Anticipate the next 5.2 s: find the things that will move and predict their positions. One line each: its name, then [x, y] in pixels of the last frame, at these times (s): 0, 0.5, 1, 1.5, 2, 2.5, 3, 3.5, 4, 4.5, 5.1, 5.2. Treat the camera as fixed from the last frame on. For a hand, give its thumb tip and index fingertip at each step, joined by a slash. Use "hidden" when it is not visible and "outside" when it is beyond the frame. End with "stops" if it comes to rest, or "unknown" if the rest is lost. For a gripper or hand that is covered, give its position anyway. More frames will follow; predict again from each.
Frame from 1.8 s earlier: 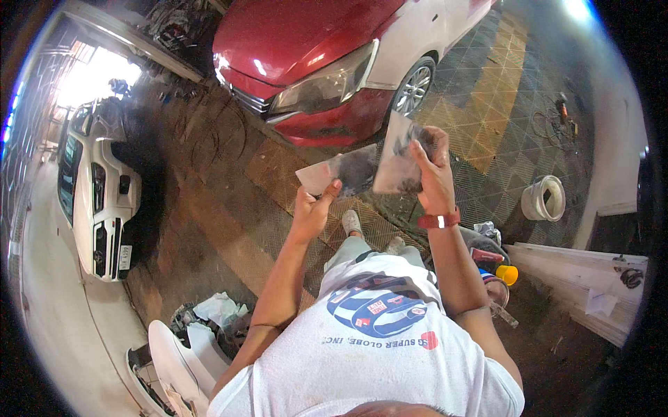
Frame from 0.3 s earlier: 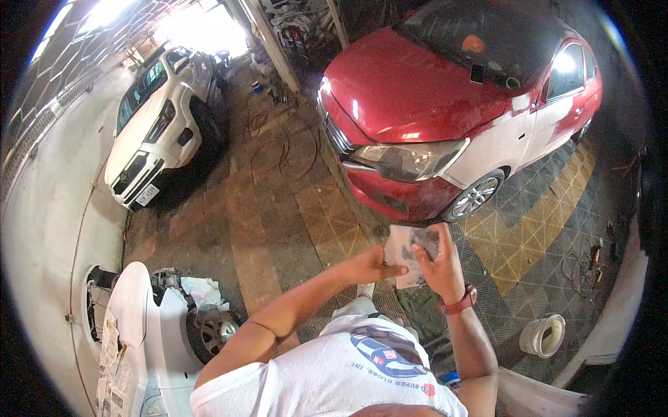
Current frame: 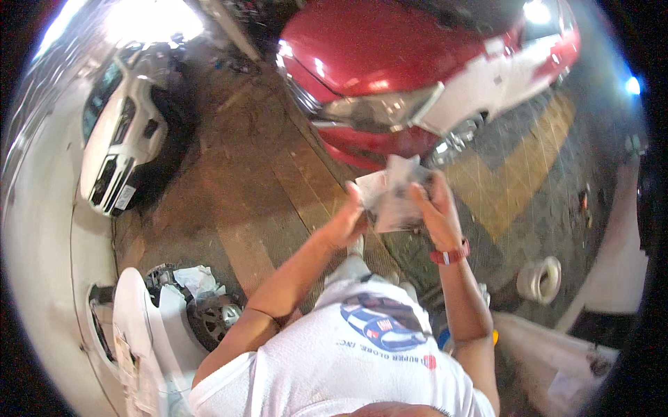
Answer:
metal putty spreader with dark patch: [372, 188] [380, 193] [376, 193] [370, 203] [379, 203] [366, 202] [375, 231] [352, 215] [308, 213] [299, 252] [309, 268] [319, 263]
metal putty spreader with pink edge: [402, 195] [423, 207] [408, 198] [386, 223] [432, 207] [404, 246] [416, 257] [394, 259] [358, 266] [342, 266] [376, 302] [324, 311]
left hand: [370, 191]/[390, 183] [380, 204]/[378, 192] [394, 215]/[390, 208] [373, 215]/[380, 203] [379, 217]/[377, 215] [365, 205]/[362, 196] [370, 240]/[367, 228] [349, 215]/[350, 207] [301, 215]/[306, 203] [286, 247]/[296, 252] [301, 264]/[312, 260] [308, 261]/[317, 253]
right hand: [414, 187]/[418, 178] [434, 199]/[426, 195] [418, 187]/[427, 179] [396, 218]/[399, 206] [438, 204]/[437, 199] [413, 235]/[417, 229] [422, 245]/[426, 232] [389, 262]/[393, 260] [356, 264]/[368, 258] [334, 260]/[351, 258] [375, 305]/[383, 301] [347, 315]/[356, 306]

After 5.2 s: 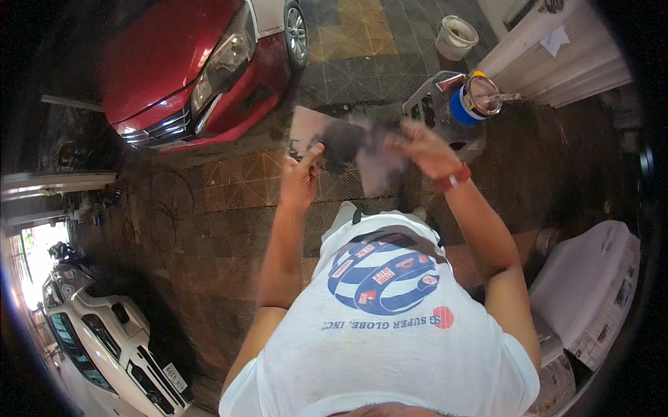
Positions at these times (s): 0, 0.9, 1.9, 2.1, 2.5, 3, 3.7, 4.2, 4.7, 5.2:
metal putty spreader with dark patch: [326, 140] [434, 156] [474, 111] [447, 133] [423, 106] [425, 91] [424, 58] [460, 106] [446, 103] [456, 98]
metal putty spreader with pink edge: [380, 162] [445, 185] [486, 145] [524, 113] [485, 115] [467, 117] [480, 109] [456, 83] [447, 81] [439, 80]
long putty-smeared mixing stick: [500, 98] [500, 98] [500, 98] [500, 98] [500, 98] [500, 98] [500, 98] [500, 98] [498, 85] [486, 93]
left hand: [317, 146]/[314, 139] [437, 168]/[411, 155] [474, 128]/[468, 132] [448, 134]/[442, 124] [411, 97]/[411, 96] [411, 83]/[407, 79] [417, 52]/[412, 52] [454, 96]/[451, 98] [439, 97]/[440, 98] [450, 91]/[448, 93]
right hand: [395, 133]/[389, 125] [460, 166]/[462, 173] [504, 138]/[502, 131] [535, 122]/[537, 115] [485, 128]/[489, 107] [474, 119]/[473, 102] [484, 102]/[479, 104] [477, 91]/[467, 94] [504, 80]/[499, 80] [490, 86]/[484, 90]

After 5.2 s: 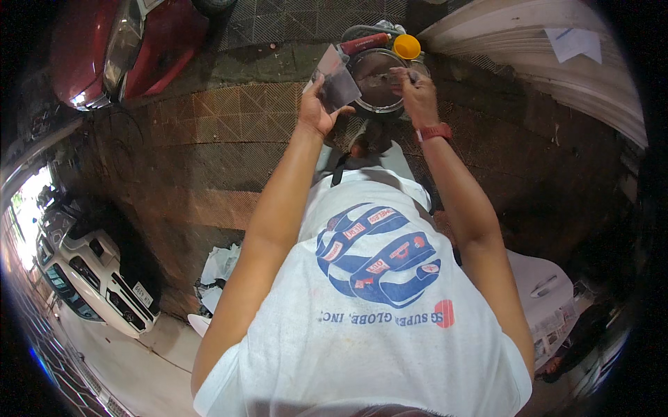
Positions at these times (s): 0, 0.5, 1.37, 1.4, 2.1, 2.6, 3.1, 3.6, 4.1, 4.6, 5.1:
metal putty spreader with dark patch: [336, 80] [329, 71] [369, 62] [376, 60] [381, 64] [307, 77] [299, 65] [343, 57] [377, 62] [379, 63] [387, 73]
metal putty spreader with pink edge: [294, 64] [289, 60] [318, 50] [325, 45] [335, 42] [288, 52] [282, 43] [305, 36] [342, 37] [327, 37] [336, 40]
long putty-smeared mixing stick: [395, 77] [436, 92] [436, 122] [440, 115] [416, 75] [423, 81] [435, 91] [453, 109] [419, 121] [434, 107] [432, 92]
left hand: [320, 74]/[330, 71] [310, 68]/[309, 66] [340, 60]/[343, 60] [345, 58]/[346, 58] [351, 60]/[349, 50] [289, 67]/[303, 63] [291, 59]/[307, 53] [316, 47]/[322, 42] [348, 46]/[363, 43] [350, 52]/[344, 46] [354, 60]/[364, 51]
right hand: [404, 68]/[395, 70] [482, 102]/[466, 93] [467, 173]/[459, 155] [475, 168]/[465, 148] [422, 65]/[413, 61] [383, 60]/[379, 64] [421, 77]/[417, 73] [516, 163]/[494, 137] [441, 200]/[444, 190] [497, 166]/[480, 143] [440, 57]/[461, 47]

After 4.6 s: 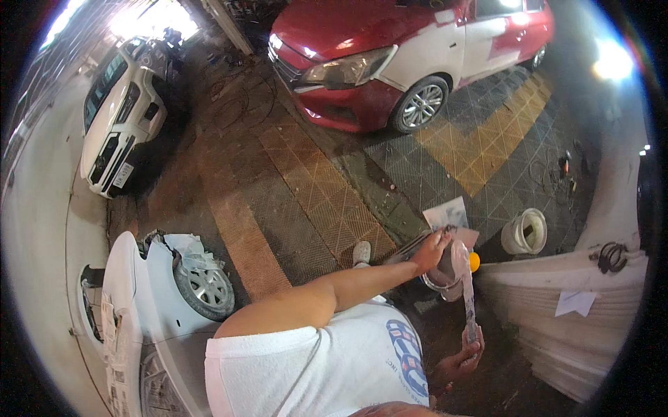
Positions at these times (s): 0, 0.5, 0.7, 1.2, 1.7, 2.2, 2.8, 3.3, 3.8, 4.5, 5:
metal putty spreader with dark patch: [455, 253] [457, 260] [449, 264] [453, 258] [454, 238] [461, 233] [444, 208] [402, 207] [385, 182] [407, 183] [426, 171]
metal putty spreader with pink edge: [446, 216] [451, 221] [456, 226] [516, 268] [460, 259] [460, 258] [449, 254] [406, 270] [376, 221] [430, 224] [458, 206]
left hand: [450, 234]/[446, 229] [451, 239]/[456, 240] [448, 238]/[449, 236] [453, 232]/[450, 230] [452, 217]/[448, 213] [453, 207]/[464, 211] [435, 179]/[446, 181] [397, 182]/[410, 200] [373, 163]/[383, 165] [398, 165]/[408, 167] [414, 157]/[418, 156]
right hand: [479, 343]/[476, 329] [487, 275]/[502, 277] [486, 250]/[482, 252] [507, 274]/[520, 266] [452, 275]/[446, 251] [449, 279]/[480, 251] [440, 257]/[457, 247] [417, 273]/[444, 261] [367, 241]/[358, 209] [423, 237]/[434, 215] [455, 231]/[438, 204]

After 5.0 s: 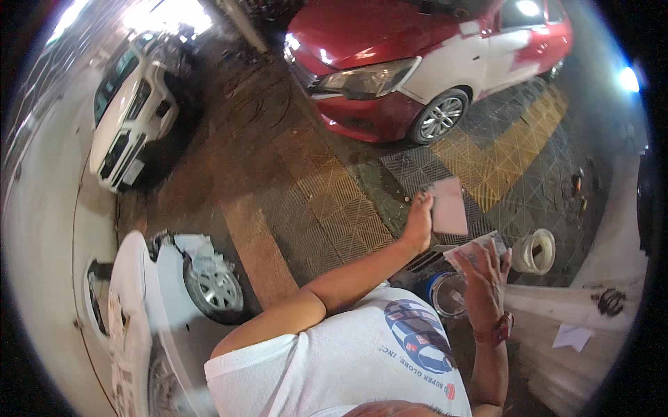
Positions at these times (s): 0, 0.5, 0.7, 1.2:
metal putty spreader with dark patch: [446, 206] [425, 235] [407, 254] [354, 260]
metal putty spreader with pink edge: [475, 253] [476, 227] [433, 226] [368, 242]
left hand: [434, 192]/[438, 188] [410, 219]/[422, 223] [398, 235]/[407, 237] [344, 248]/[348, 246]
right hand: [469, 277]/[456, 251] [467, 249]/[474, 230] [435, 239]/[437, 232] [463, 260]/[466, 249]

